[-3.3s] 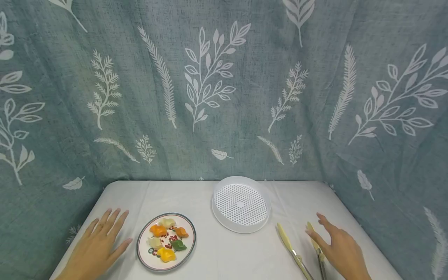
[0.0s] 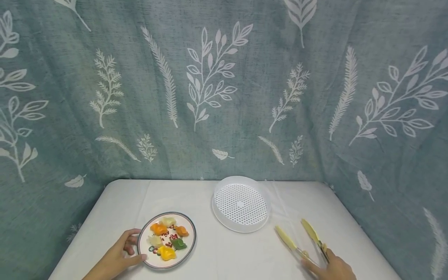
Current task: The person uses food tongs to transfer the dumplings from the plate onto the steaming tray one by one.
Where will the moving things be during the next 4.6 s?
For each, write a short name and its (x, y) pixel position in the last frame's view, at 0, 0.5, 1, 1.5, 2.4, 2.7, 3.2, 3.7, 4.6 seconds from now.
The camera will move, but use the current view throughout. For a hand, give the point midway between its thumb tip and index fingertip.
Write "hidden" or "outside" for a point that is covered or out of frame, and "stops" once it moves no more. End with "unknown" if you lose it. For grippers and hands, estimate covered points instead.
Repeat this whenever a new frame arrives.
metal tongs with yellow tips: (310, 250) (309, 245) (303, 238) (291, 234) (267, 233) (262, 233) (247, 235) (230, 240) (212, 242)
right hand: (318, 255) (314, 244) (306, 242) (295, 234) (273, 233) (265, 236) (251, 236) (237, 245) (221, 244)

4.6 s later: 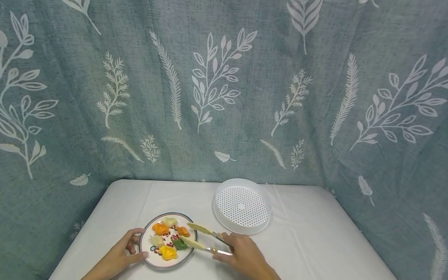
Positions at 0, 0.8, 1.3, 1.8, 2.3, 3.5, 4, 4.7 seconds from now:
metal tongs with yellow tips: (214, 243) (209, 241) (212, 239) (220, 231) (233, 223) (259, 206) stops
orange dumpling: (183, 231) (183, 230) (186, 227) (194, 216) (206, 205) (240, 189) (246, 190) (247, 192)
right hand: (222, 245) (217, 240) (221, 238) (229, 231) (239, 223) (267, 208) stops

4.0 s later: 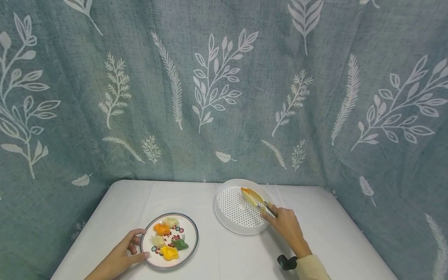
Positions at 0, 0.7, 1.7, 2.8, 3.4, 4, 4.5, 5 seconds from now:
metal tongs with yellow tips: (262, 206) (263, 206) (246, 213) (221, 237) (215, 247) (214, 253) (210, 252) (209, 252)
right hand: (271, 207) (271, 208) (253, 214) (228, 240) (223, 248) (222, 252) (219, 255) (217, 252)

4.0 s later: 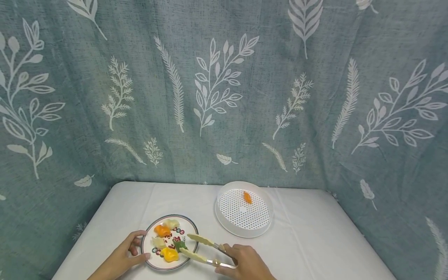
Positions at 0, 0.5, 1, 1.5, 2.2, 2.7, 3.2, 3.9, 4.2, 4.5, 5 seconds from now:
metal tongs with yellow tips: (214, 254) (211, 254) (209, 254) (210, 251) (219, 242) (228, 234) (239, 224) (253, 211) stops
green dumpling: (180, 246) (180, 246) (181, 244) (183, 241) (191, 228) (201, 216) (213, 204) (234, 193) (235, 192) (237, 193) (239, 196)
right hand: (222, 254) (220, 257) (217, 254) (219, 251) (227, 243) (234, 235) (247, 226) (260, 214) (261, 212) stops

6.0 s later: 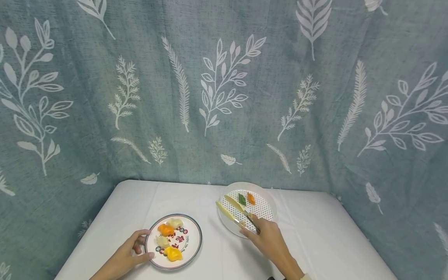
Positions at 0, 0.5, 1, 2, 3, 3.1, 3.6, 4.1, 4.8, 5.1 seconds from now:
metal tongs with yellow tips: (242, 217) (231, 228) (221, 241) (206, 259) (204, 259) (204, 259) (207, 258) (217, 248) (231, 236) (241, 229)
yellow dumpling: (173, 254) (173, 254) (173, 254) (173, 254) (173, 251) (174, 250) (177, 247) (187, 233) (204, 216) (215, 209)
right hand: (251, 220) (239, 231) (230, 249) (217, 257) (214, 262) (214, 261) (218, 258) (227, 248) (240, 239) (250, 232)

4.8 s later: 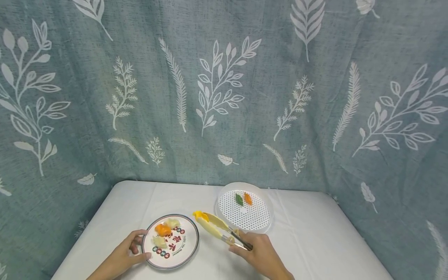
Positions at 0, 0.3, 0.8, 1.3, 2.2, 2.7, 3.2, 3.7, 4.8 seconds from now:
metal tongs with yellow tips: (227, 235) (237, 228) (254, 226) (266, 223) (273, 214) (270, 213) (269, 212) (264, 210) (227, 226)
yellow dumpling: (201, 215) (212, 209) (231, 205) (245, 202) (260, 200) stops
right hand: (236, 237) (246, 231) (261, 229) (273, 226) (282, 218) (278, 220) (277, 218) (271, 213) (235, 228)

